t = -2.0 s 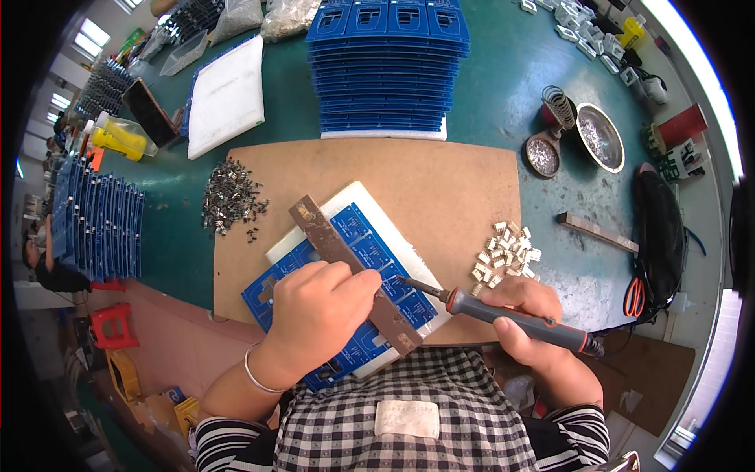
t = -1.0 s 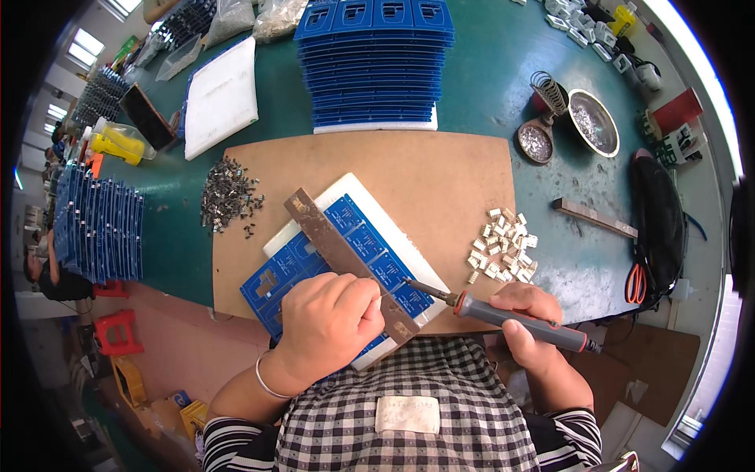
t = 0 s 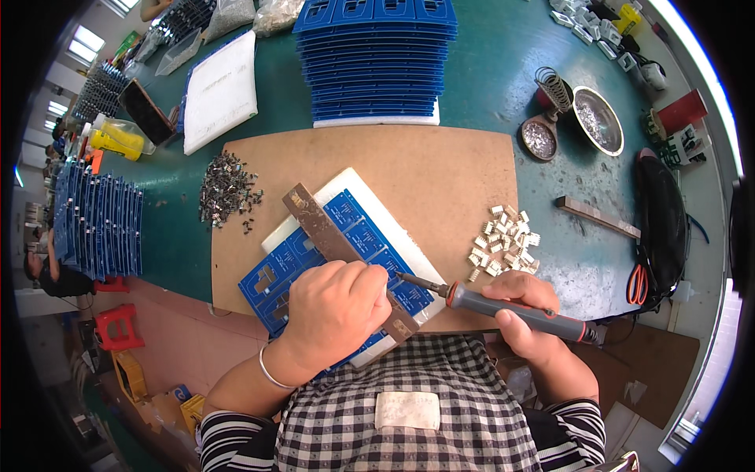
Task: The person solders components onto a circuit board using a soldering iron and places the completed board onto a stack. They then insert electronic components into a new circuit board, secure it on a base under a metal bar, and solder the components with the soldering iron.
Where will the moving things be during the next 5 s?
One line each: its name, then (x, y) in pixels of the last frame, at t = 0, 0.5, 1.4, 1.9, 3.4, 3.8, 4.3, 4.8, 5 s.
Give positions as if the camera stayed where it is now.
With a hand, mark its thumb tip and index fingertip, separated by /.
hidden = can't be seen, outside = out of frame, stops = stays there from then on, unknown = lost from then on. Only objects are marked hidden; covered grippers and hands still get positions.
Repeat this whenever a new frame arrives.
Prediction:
grey and red soldering iron: (493, 308) (520, 317) (511, 328) (508, 321) (519, 324) (513, 340) stops
thin solder wire: (390, 274) (394, 297) (413, 295) (410, 287) (405, 303) (416, 308) (417, 306) hidden hidden
left hand: (367, 287)/(371, 288) (370, 304)/(372, 304) (389, 308)/(392, 310) (389, 295)/(391, 298) (383, 311)/(384, 312) (392, 318)/(393, 319) (393, 315)/(396, 317) (396, 306)/(397, 309) (395, 295)/(390, 294)
right hand: (490, 316)/(486, 292) (523, 325)/(517, 304) (510, 336)/(504, 315) (504, 327)/(499, 308) (519, 331)/(514, 310) (512, 348)/(507, 326) stops

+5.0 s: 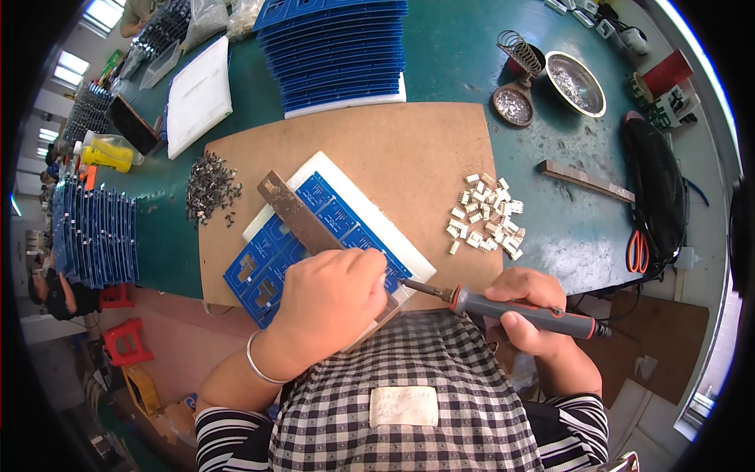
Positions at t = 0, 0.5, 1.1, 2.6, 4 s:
grey and red soldering iron: (500, 310) (595, 246) (614, 170) (596, 226) (596, 226)
flat rusty metal bar: (326, 244) (326, 244) (326, 244) (446, 172) (469, 174)
blue circuit board panel: (316, 262) (316, 262) (316, 262) (166, 246) (70, 210)
left hand: (373, 273)/(367, 273) (164, 288)/(172, 309) (271, 303)/(272, 305) (154, 343)/(161, 322) (40, 255)/(39, 251)
right hand: (496, 319)/(491, 296) (608, 250)/(604, 229) (626, 174)/(615, 163) (440, 171)/(434, 135) (459, 180)/(462, 139)

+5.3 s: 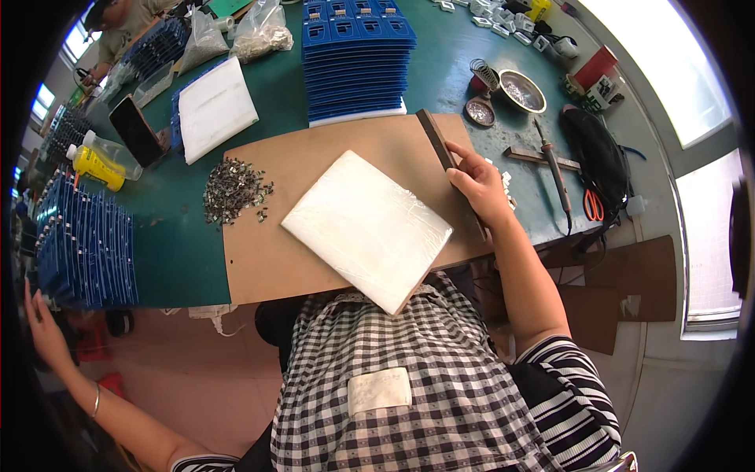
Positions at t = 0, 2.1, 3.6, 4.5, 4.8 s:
blue circuit board panel: (356, 21) (356, 21) (356, 21) (202, 189) (266, 264)
white foam pad with cardboard backing: (367, 230) outside (353, 3) (170, 94) (243, 211)
right hand: (446, 172)/(445, 145) outside outside/(398, 3) (265, 43)/(276, 40) (316, 187)/(329, 165)

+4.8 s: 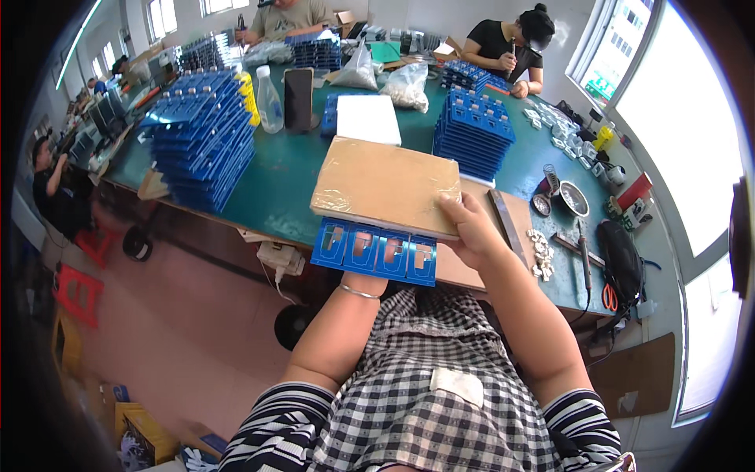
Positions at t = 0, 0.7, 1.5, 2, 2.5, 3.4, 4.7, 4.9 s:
grey and red soldering iron: (585, 262) (585, 262) (585, 262) (585, 262) (585, 262) (585, 262) (530, 254) (495, 255)
flat rusty metal bar: (507, 227) (507, 227) (507, 227) (507, 227) (507, 227) (491, 231) (464, 230) (464, 230)
blue circuit board panel: (377, 231) (465, 202) (436, 258) (436, 251) (436, 253) (441, 251) (440, 244) (440, 244)
white foam pad with cardboard backing: (387, 186) (501, 180) (456, 248) stops
left hand: (356, 192)/(387, 172) (481, 165)/(499, 170) (462, 275)/(485, 265) (459, 273)/(481, 267) (443, 265)/(458, 247) (443, 259)/(453, 244) (442, 271)/(446, 265) (456, 297)/(455, 292)
right hand: (443, 193)/(444, 193) (499, 197)/(512, 171) (473, 306)/(460, 289) (481, 245)/(475, 221) (473, 262)/(461, 222) (489, 241)/(497, 228) (526, 290)/(538, 272) (471, 298)/(486, 276)

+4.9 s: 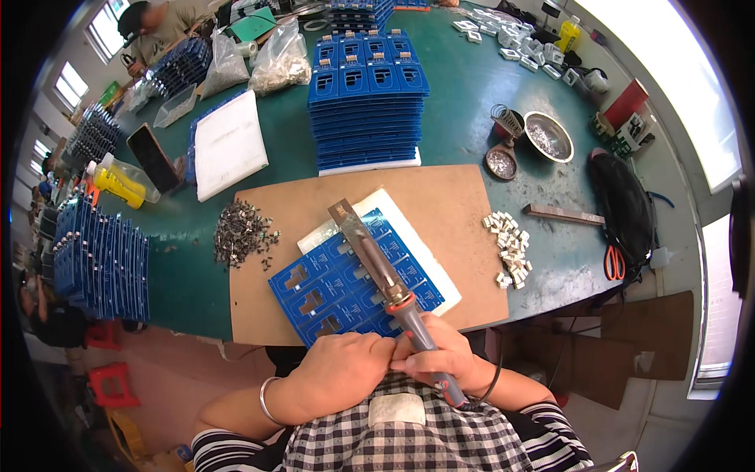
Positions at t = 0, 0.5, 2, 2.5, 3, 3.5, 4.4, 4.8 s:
grey and red soldering iron: (413, 327) (476, 272) (406, 279) (402, 275) (403, 280) (397, 274) (395, 290) (392, 291)
thin solder wire: hidden (286, 290) (322, 276) (322, 273) (322, 270) (322, 264) (326, 276) (329, 278)
left hand: (385, 361)/(382, 357) (277, 302)/(273, 299) (305, 294)/(299, 298) (307, 287)/(300, 292) (308, 287)/(301, 291) (309, 280)/(302, 283) (313, 289)/(309, 286) (316, 290)/(313, 287)
right hand: (396, 373)/(402, 361) (480, 336)/(497, 296) (407, 289)/(417, 275) (403, 286)/(411, 274) (406, 295)/(412, 276) (400, 289)/(405, 270) (400, 310)/(405, 286) (396, 312)/(406, 290)

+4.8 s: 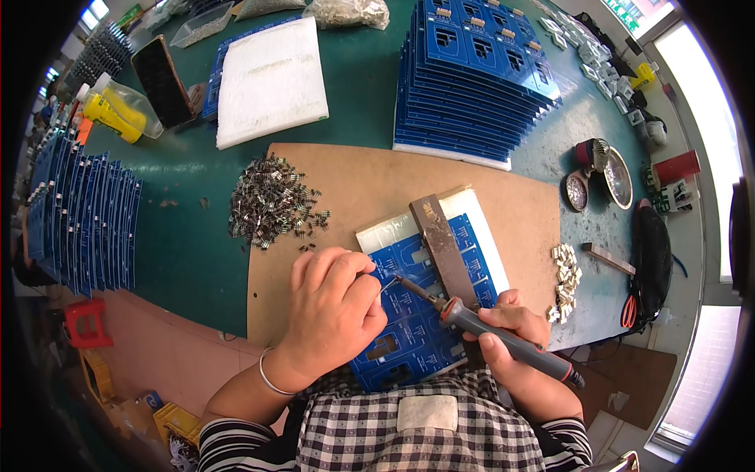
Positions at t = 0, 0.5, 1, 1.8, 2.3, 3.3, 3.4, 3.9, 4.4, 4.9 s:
grey and red soldering iron: (481, 328) (504, 347) (493, 355) (490, 347) (496, 357) (490, 360) (493, 362) (490, 358) (515, 368) (499, 381)
thin solder wire: (388, 284) (389, 296) (403, 309) (401, 299) (400, 310) (403, 315) (403, 315) (404, 308) (399, 335) (417, 338)
left hand: (367, 295)/(368, 293) (367, 308)/(364, 313) (385, 322)/(378, 330) (384, 309)/(384, 312) (381, 320)/(383, 318) (385, 326)/(382, 331) (385, 326)/(383, 331) (387, 319)/(388, 320) (383, 341)/(386, 338) (396, 345)/(392, 355)
right hand: (468, 342)/(481, 319) (494, 362)/(503, 338) (483, 368)/(492, 344) (481, 360)/(487, 334) (487, 369)/(496, 347) (483, 373)/(490, 349) (485, 374)/(491, 350) (484, 370)/(488, 347) (505, 393)/(516, 362) (489, 393)/(498, 372)

